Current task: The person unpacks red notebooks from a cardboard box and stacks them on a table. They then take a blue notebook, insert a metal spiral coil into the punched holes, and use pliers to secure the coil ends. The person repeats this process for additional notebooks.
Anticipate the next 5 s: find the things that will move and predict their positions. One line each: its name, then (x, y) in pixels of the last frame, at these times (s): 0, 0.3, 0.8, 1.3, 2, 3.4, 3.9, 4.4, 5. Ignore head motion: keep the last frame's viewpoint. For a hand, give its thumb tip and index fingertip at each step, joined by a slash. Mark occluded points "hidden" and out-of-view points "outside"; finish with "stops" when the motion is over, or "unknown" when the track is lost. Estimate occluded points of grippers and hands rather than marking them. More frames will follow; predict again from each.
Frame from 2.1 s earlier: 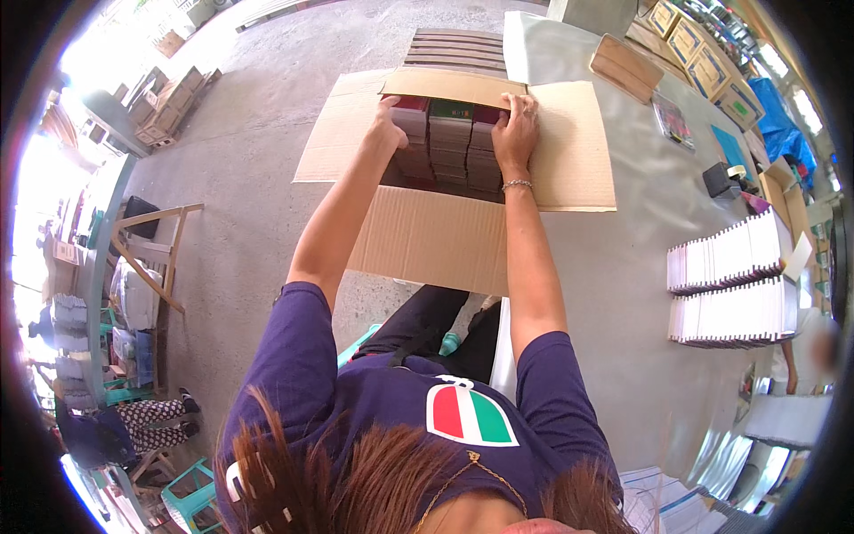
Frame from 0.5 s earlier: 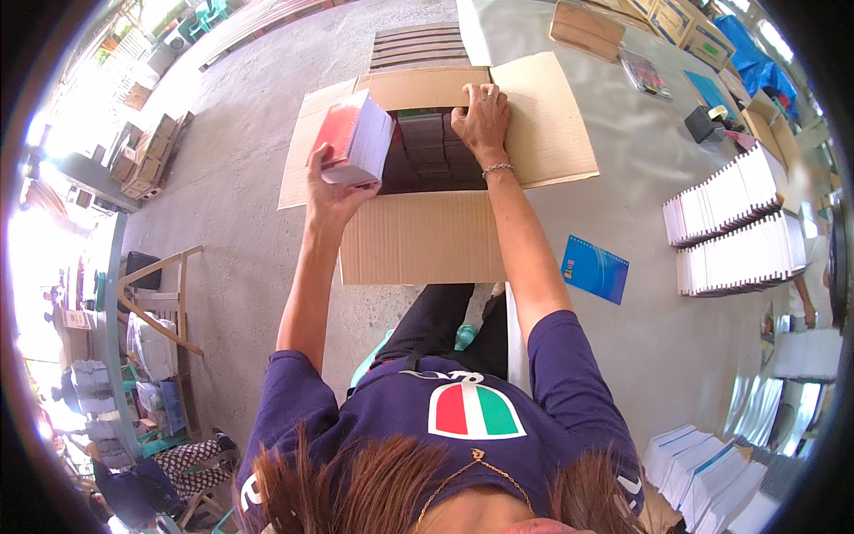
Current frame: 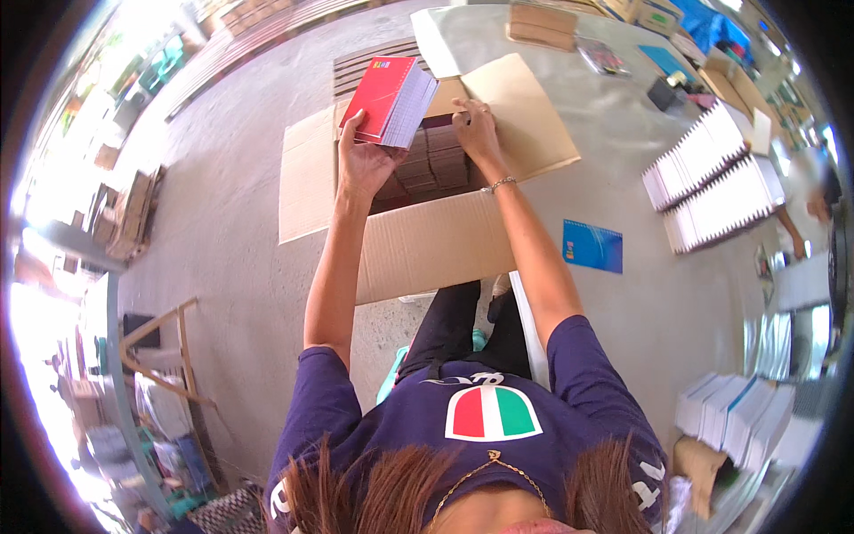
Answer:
stack of red notebooks: (390, 101) (423, 104) (500, 156) (630, 245) (709, 340) (700, 368) stops
blue notebook cover: (592, 247) (592, 247) (587, 263) (736, 354) (784, 421) hidden hidden hidden hidden
left hand: (359, 113)/(380, 109) (391, 109)/(414, 104) (439, 147)/(476, 137) (585, 210)/(605, 216) (707, 337)/(700, 330) (363, 138)/(368, 145) (360, 136)/(364, 142) (352, 133)/(356, 138) (351, 131)/(356, 138)
right hand: (458, 114)/(455, 100) (518, 167)/(517, 156) (543, 266)/(561, 249) (693, 395)/(720, 369) (769, 427)/(779, 422) (545, 302)/(543, 296) stops

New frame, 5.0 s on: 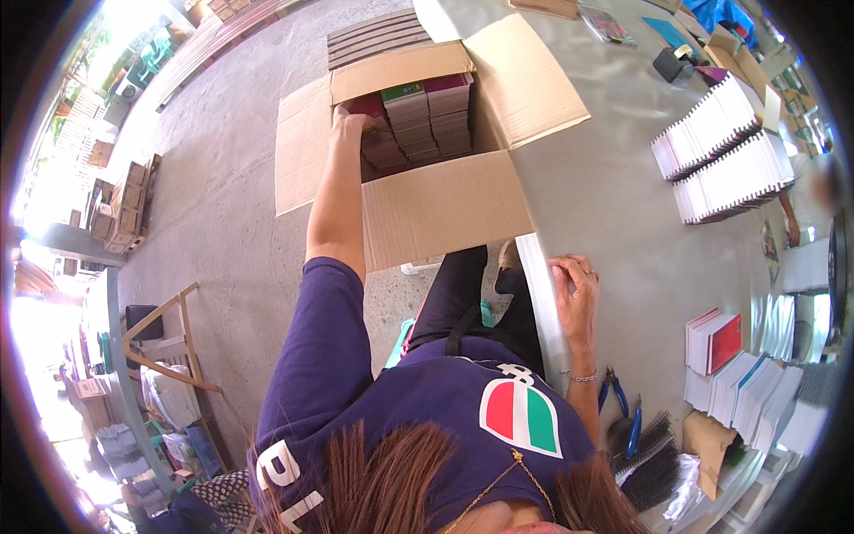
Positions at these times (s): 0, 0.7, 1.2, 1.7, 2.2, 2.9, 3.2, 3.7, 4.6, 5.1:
stack of red notebooks: (372, 113) (368, 127) (368, 121) (366, 122) (329, 121) (748, 270) (751, 320) (737, 342) stops
left hand: (349, 101)/(354, 107) (352, 116)/(358, 120) (350, 115)/(359, 116) (348, 112)/(354, 110) (296, 117)/(318, 119) (743, 248)/(730, 252) (761, 311)/(742, 309) (772, 318)/(728, 293) (392, 171)/(375, 159) (370, 133)/(372, 151)
right hand: (557, 267)/(554, 263) (557, 268)/(554, 264) (557, 266)/(554, 263) (555, 265)/(554, 262) (555, 261)/(552, 258) (542, 261)/(546, 248) (547, 277)/(549, 263) (536, 254)/(532, 251) (561, 274)/(556, 270) (567, 279)/(563, 276)

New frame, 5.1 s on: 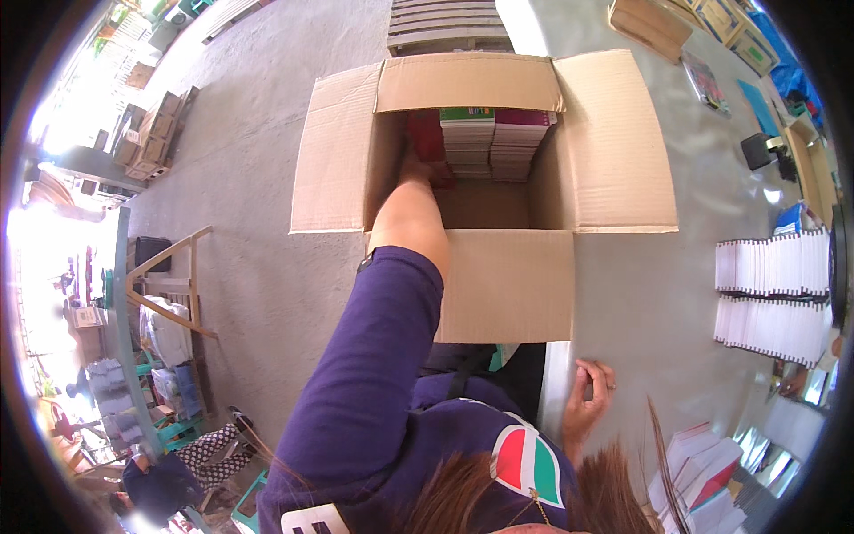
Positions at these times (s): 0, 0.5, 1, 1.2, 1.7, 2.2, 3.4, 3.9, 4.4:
stack of red notebooks: (427, 139) (425, 134) (423, 129) (421, 125) (414, 137) (746, 364) (721, 488) stops
left hand: (420, 128)/(419, 145) (414, 115)/(414, 134) (402, 102)/(413, 121) (400, 99)/(414, 117) (386, 117)/(404, 146) (725, 356)/(729, 354) (763, 427)/(750, 354) (447, 148)/(444, 167) (427, 132)/(435, 142)
right hand: (584, 370)/(581, 364) (582, 368)/(580, 362) (582, 368)/(581, 361) (582, 365)/(579, 358) (583, 359)/(579, 352) (573, 349)/(567, 341) (579, 357)/(574, 349) (583, 362)/(578, 355) (584, 367)/(581, 361)

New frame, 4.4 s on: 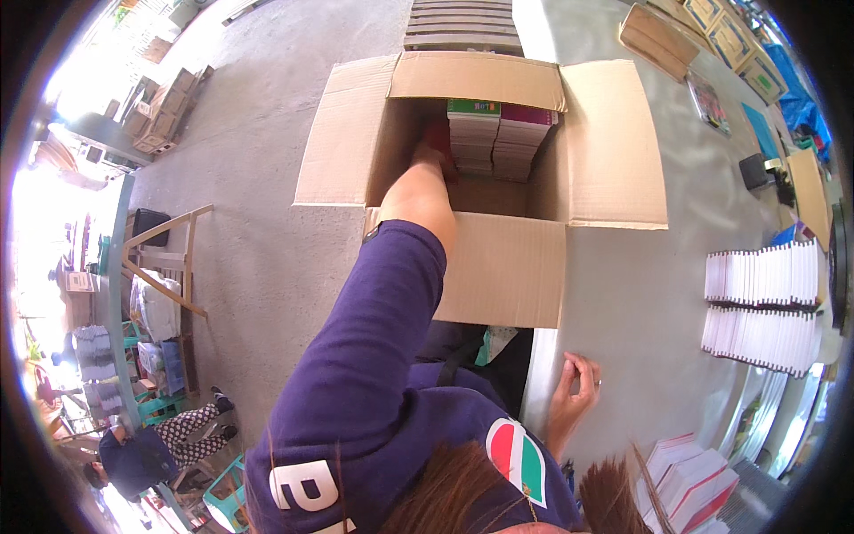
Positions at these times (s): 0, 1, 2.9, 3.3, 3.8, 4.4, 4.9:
left hand: (435, 128)/(442, 139) (426, 130)/(436, 136) (443, 125)/(454, 139) (439, 124)/(452, 139) (429, 125)/(442, 137) (453, 168)/(444, 149) (441, 141)/(443, 142)

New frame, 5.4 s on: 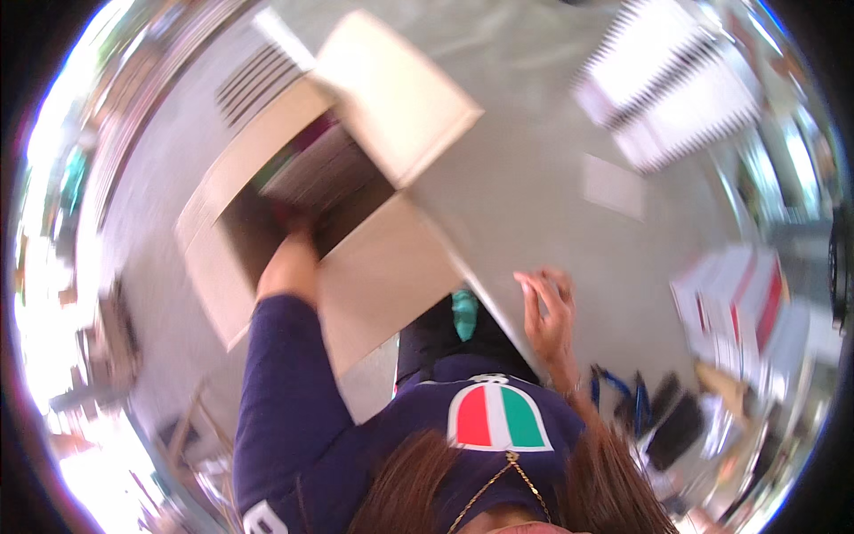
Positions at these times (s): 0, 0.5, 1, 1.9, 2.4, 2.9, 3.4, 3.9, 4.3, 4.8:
stack of red notebooks: (284, 211) (290, 206) (288, 209) (288, 210) (278, 208) (282, 209) (275, 215) (200, 217) (235, 232) (464, 349)
blue notebook cover: (614, 186) (610, 179) (610, 178) (610, 178) (610, 178) (609, 178) (603, 168) (605, 166) (614, 168) (618, 170)
left hand: (289, 187)/(292, 186) (290, 185)/(291, 188) (291, 186)/(290, 194) (285, 190)/(280, 207) (281, 196)/(275, 216) (282, 208)/(262, 221) (273, 220)/(258, 230) (181, 255)/(208, 226) (214, 279)/(241, 237) (417, 360)/(450, 335)
right hand: (530, 284)/(528, 271) (599, 207)/(614, 183) stops

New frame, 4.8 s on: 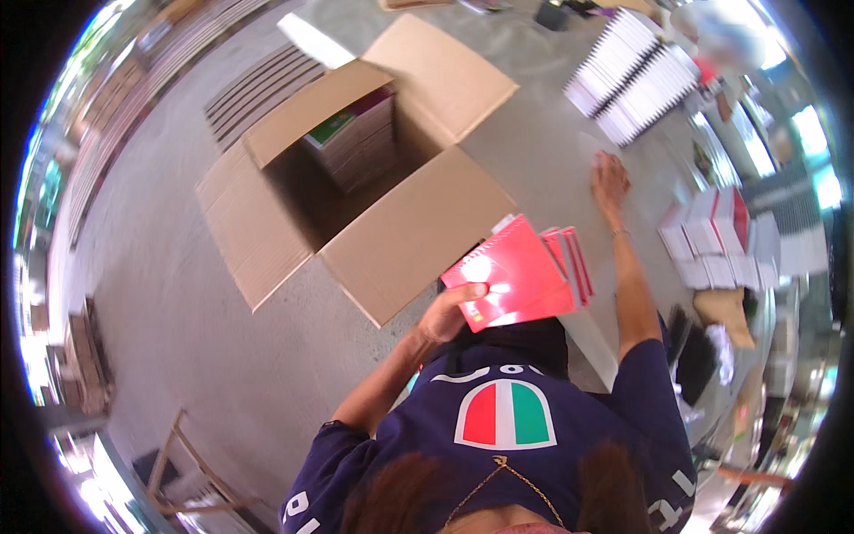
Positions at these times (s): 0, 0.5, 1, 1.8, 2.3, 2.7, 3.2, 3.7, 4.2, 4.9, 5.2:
stack of red notebooks: (518, 274) (479, 169) (316, 88) (321, 87) (502, 115) (551, 168) (532, 168) (549, 176) (524, 177) (581, 189) (603, 195)
blue notebook cover: (599, 151) (594, 153) (596, 170) (608, 178) (594, 173) (602, 178) (599, 178) (607, 181) (694, 155) (781, 254) (780, 258)
left hand: (479, 285)/(497, 271) (417, 195)/(434, 172) (284, 110)/(306, 101) (286, 121)/(307, 100) (463, 137)/(477, 115) (517, 179)/(526, 160) (503, 182)/(513, 164) (517, 187)/(529, 172) (502, 194)/(508, 170) (557, 195)/(563, 182) (580, 195)/(579, 181)
right hand: (592, 164)/(597, 151) (588, 164)/(594, 152) (581, 175)/(596, 166) (640, 158)/(646, 132) (576, 189)/(576, 169) (574, 192)/(565, 177) (567, 198)/(564, 178) (581, 199)/(581, 170) (695, 183)/(702, 160) (773, 260)/(779, 260) (755, 263)/(762, 254)

